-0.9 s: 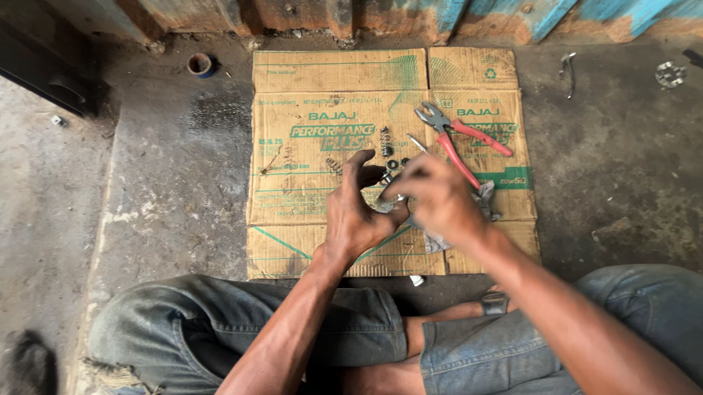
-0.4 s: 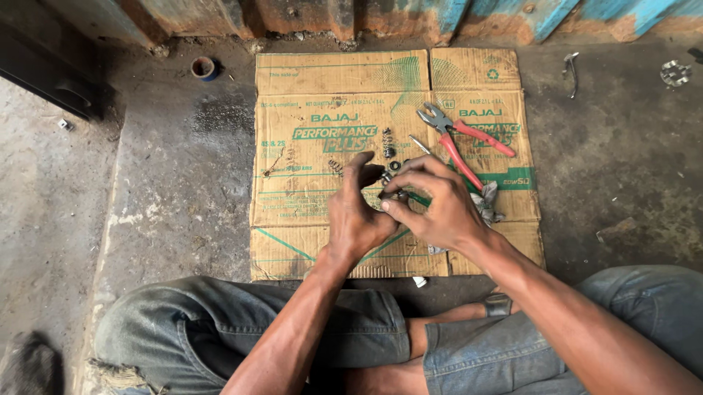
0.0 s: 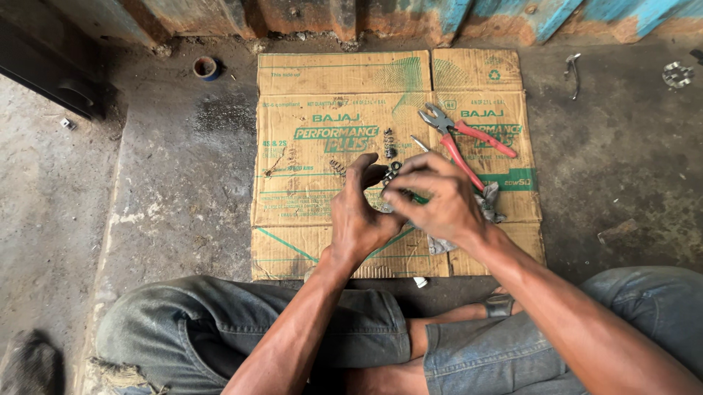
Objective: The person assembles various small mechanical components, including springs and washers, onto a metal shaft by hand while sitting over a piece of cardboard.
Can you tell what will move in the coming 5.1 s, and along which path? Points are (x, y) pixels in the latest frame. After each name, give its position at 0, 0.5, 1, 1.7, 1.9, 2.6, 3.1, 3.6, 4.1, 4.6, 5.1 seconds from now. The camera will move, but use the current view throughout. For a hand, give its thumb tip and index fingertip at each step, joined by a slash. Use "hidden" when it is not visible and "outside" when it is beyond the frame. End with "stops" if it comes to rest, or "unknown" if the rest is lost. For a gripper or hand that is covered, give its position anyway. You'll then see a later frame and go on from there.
small metal piston shaft: (389, 176) (389, 175) (388, 176) (389, 180) (389, 180) (377, 193) (355, 196) (360, 201) (364, 197) (374, 192) (372, 191)
dark flat abrasive strip: (392, 184) (394, 181) (390, 192) (393, 187) (391, 189) (407, 143) (407, 143) (396, 142) (392, 153) (388, 166) (383, 184)
left hand: (399, 201)/(369, 155) (406, 201)/(369, 155) (402, 198)/(370, 157) (401, 199)/(374, 157) (402, 202)/(374, 159) (384, 186)/(372, 157) (348, 172)/(365, 155) (357, 178)/(365, 169) (353, 169)/(363, 161) (366, 177)/(366, 159) (364, 176)/(363, 165)
right hand: (390, 197)/(393, 185) (392, 199)/(396, 191) (384, 217)/(385, 203) (390, 205)/(394, 200) (390, 211)/(391, 203) (389, 195)/(385, 184) (431, 208)/(437, 184) (404, 151)/(396, 138) (408, 189)/(401, 176) (381, 215)/(374, 202) (381, 201)/(379, 191)

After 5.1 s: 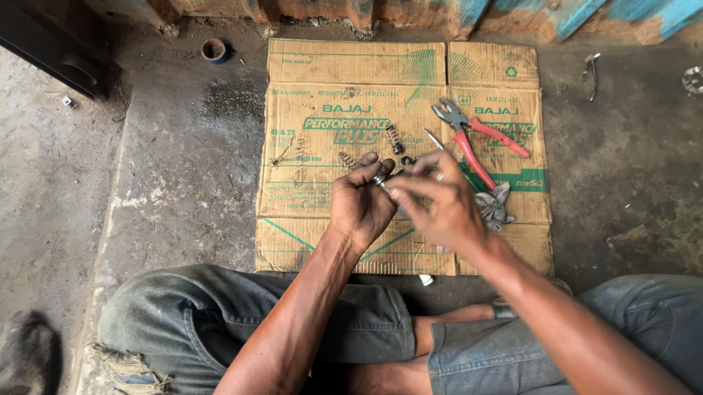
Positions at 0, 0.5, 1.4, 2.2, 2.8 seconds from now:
dark flat abrasive strip: (397, 176) hidden hidden (383, 197) (398, 178)
right hand: (392, 194)/(390, 183) (390, 202)/(388, 199) (383, 213)/(381, 203) (383, 228)/(377, 218) (393, 204)/(388, 196)

